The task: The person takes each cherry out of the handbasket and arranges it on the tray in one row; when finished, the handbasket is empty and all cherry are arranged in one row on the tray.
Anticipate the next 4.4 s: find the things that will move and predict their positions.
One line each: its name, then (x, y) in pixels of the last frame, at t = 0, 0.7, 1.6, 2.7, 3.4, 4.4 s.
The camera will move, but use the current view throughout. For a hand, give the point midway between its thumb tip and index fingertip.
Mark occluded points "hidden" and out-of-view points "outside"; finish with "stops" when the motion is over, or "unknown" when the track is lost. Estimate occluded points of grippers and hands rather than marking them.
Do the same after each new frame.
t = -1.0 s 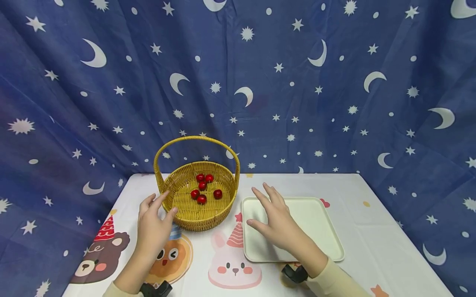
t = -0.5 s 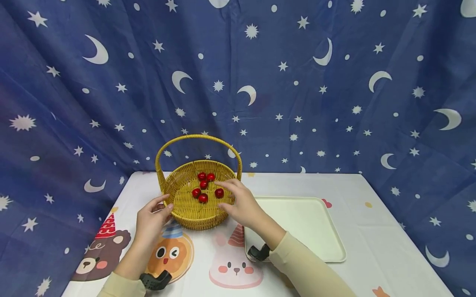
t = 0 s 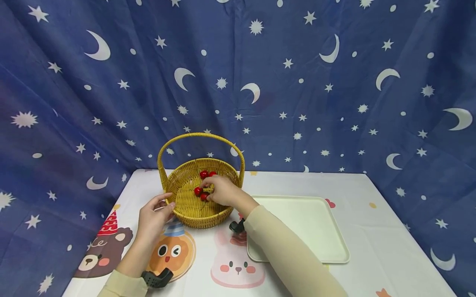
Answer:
red cherry: (204, 197) (203, 197) (253, 208) (254, 215) hidden hidden
right hand: (203, 194) (203, 199) (252, 210) (253, 213) (226, 206) (195, 195)

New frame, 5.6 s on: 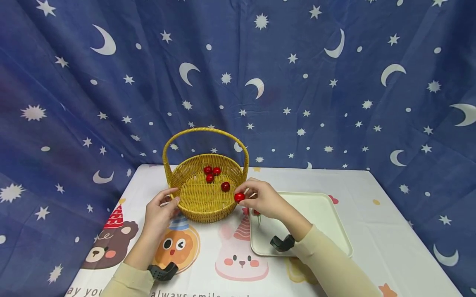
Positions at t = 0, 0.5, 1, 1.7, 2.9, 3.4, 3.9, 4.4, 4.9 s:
red cherry: (239, 197) (272, 208) (271, 212) (271, 211) hidden hidden hidden hidden hidden
red cherry: (225, 186) (225, 186) (225, 186) (225, 186) hidden hidden (209, 194) (209, 196) (205, 190)
right hand: (237, 199) (269, 210) (267, 214) (268, 210) (212, 182) (212, 186) (210, 188) (208, 198) (204, 192)

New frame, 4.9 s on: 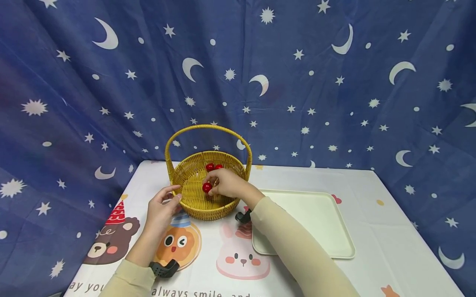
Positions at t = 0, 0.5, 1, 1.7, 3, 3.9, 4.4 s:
red cherry: (207, 187) (228, 180) (274, 191) (286, 210) stops
right hand: (206, 190) (226, 183) (270, 193) (282, 208) (281, 195) (212, 179) (208, 180)

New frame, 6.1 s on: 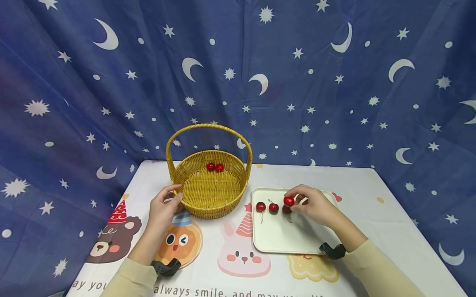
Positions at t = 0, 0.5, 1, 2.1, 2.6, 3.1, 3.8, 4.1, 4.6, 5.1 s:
red cherry: (289, 201) (301, 209) stops
red cherry: (219, 167) (219, 167) (219, 167) (219, 167) (219, 167) (218, 171) (211, 180) (221, 182) (274, 194) (316, 205)
right hand: (287, 203) (299, 212) (297, 213) (232, 194) (212, 173) (214, 172) (208, 182) (218, 184) (273, 195) (312, 206)

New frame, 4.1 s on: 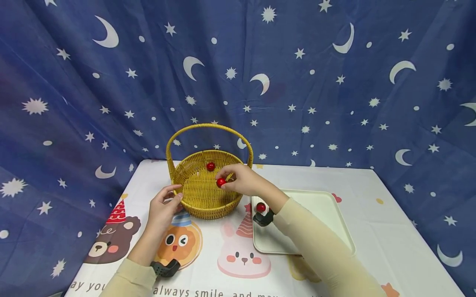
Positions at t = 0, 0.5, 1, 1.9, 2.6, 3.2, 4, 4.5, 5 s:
red cherry: (221, 182) (275, 194) (316, 206) (314, 207) (316, 213) stops
right hand: (218, 184) (273, 196) (312, 207) (311, 208) (315, 210) (263, 193) (208, 160) (207, 165) (205, 177)

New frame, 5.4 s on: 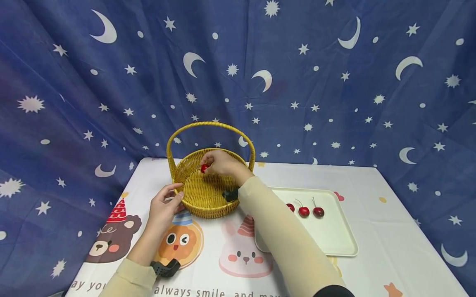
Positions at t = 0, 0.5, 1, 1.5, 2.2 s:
red cherry: (204, 168) (214, 179) (269, 200) (328, 208) (332, 213)
right hand: (202, 170) (212, 181) (267, 203) (325, 209) (330, 213)

